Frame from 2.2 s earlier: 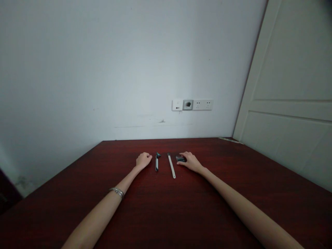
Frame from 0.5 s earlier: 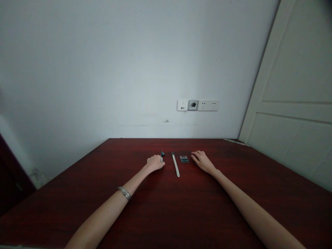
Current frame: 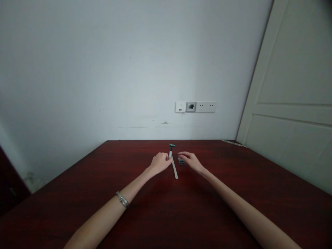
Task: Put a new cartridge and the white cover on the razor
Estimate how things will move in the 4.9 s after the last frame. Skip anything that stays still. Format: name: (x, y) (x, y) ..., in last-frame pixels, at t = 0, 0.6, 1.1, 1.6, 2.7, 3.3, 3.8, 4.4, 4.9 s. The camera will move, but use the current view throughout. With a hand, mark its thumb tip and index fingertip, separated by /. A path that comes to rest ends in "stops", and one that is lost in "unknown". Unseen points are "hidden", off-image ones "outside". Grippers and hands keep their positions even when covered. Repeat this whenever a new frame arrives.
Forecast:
silver and black razor handle: (171, 154) (178, 155) (182, 156) (178, 161) (178, 166) (179, 163) (179, 162) stops
dark green razor cartridge: (172, 145) (179, 145) (175, 144) (175, 148) (173, 152) (167, 154) hidden hidden (155, 159)
left hand: (171, 158)/(168, 164) (178, 161)/(175, 167) (165, 146)/(169, 153) (166, 141)/(177, 145) (170, 145)/(180, 148) (165, 145)/(175, 148) (159, 155)/(161, 151) (158, 158)/(160, 154) (155, 149)/(156, 147)
right hand: (181, 155)/(178, 155) (179, 155)/(177, 155) (179, 153)/(180, 155) (176, 152)/(175, 159) (174, 155)/(175, 164) (176, 152)/(177, 162) (177, 152)/(177, 162) (178, 152)/(178, 162) (179, 151)/(176, 158)

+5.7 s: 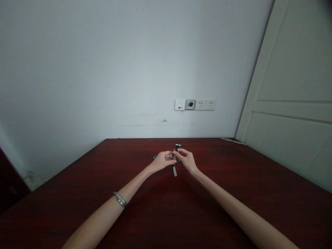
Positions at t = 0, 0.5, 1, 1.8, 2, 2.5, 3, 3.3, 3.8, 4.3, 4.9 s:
silver and black razor handle: (176, 154) (168, 148) (168, 149) (166, 153) (165, 154) stops
white toothbrush: (174, 167) (174, 167) (174, 163) (187, 149) (187, 145) (180, 146) (180, 146) (181, 145) (179, 145) (179, 146) (184, 147)
left hand: (177, 163)/(178, 156) (171, 154)/(171, 153) (171, 154)/(170, 153) (166, 156)/(166, 155) (165, 158)/(167, 155) stops
right hand: (175, 152)/(174, 151) (176, 157)/(175, 156) (174, 165)/(174, 161) (188, 152)/(186, 147) (190, 149)/(186, 145) (191, 151)/(179, 143) stops

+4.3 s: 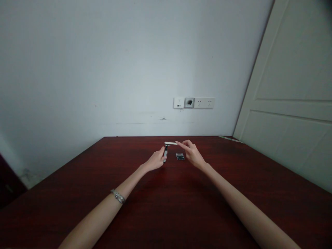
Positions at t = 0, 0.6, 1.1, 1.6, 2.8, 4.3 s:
left hand: (165, 157)/(167, 154) (164, 157)/(166, 154) (164, 158)/(166, 155) (164, 157)/(166, 154) (170, 159)/(169, 156) (172, 161)/(171, 157)

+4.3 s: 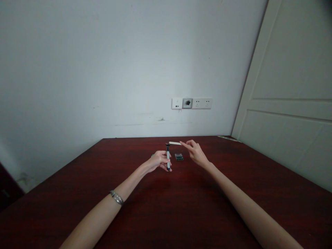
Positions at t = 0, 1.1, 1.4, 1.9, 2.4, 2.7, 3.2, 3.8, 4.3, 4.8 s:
white toothbrush: (182, 144) (180, 142) (181, 142) (183, 143) (177, 157) (174, 164) (175, 159) (173, 163) stops
right hand: (189, 148)/(180, 142) (189, 147)/(179, 140) (189, 148)/(180, 141) (183, 145)/(181, 140) (176, 154)/(174, 156) (174, 160)/(171, 163) (174, 158)/(171, 161) (172, 160)/(170, 163) stops

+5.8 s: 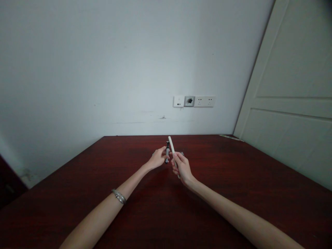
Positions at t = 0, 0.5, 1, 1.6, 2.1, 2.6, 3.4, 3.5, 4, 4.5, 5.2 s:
silver and black razor handle: (168, 152) (166, 151) (167, 152) (167, 152) (167, 153) (167, 153) (168, 153) (168, 153) (166, 153) (166, 147) (162, 145)
white toothbrush: (174, 154) (180, 155) (178, 155) (178, 157) (182, 149) (180, 151) (179, 152) (178, 154) (177, 154) (181, 147) (176, 146)
left hand: (169, 157)/(170, 153) (168, 155)/(168, 151) (168, 157)/(169, 152) (168, 157)/(169, 153) (170, 158)/(169, 154) (170, 158)/(168, 154) (172, 157)/(172, 151) (173, 157)/(172, 151) (167, 157)/(171, 151) (167, 150)/(171, 149) (162, 147)/(167, 145)
right hand: (173, 155)/(171, 158) (180, 152)/(177, 147) (178, 153)/(175, 147) (178, 153)/(175, 148) (183, 150)/(181, 144) (182, 153)/(179, 146) (179, 154)/(178, 147) (178, 155)/(176, 147) (177, 155)/(174, 148) (187, 151)/(179, 145) (183, 152)/(175, 146)

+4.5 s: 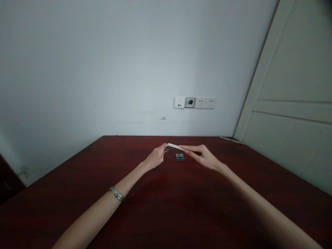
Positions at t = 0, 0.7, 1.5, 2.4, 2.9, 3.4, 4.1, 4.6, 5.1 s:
silver and black razor handle: (166, 148) (162, 146) (163, 150) (162, 152) (159, 148) (165, 156) stops
white toothbrush: (182, 149) (177, 148) (178, 152) (178, 155) (184, 149) (175, 143) (186, 142) (178, 156) (176, 160)
left hand: (167, 152)/(171, 150) (162, 148)/(167, 146) (160, 151)/(165, 148) (157, 152)/(164, 150) (160, 152)/(163, 149) (168, 159)/(166, 154) stops
right hand: (187, 154)/(180, 146) (183, 154)/(176, 147) (178, 153)/(178, 158) (178, 155)/(178, 157) (184, 149)/(182, 150) (174, 143)/(173, 144) (184, 141)/(184, 145) (173, 150)/(171, 153) (171, 150)/(170, 154)

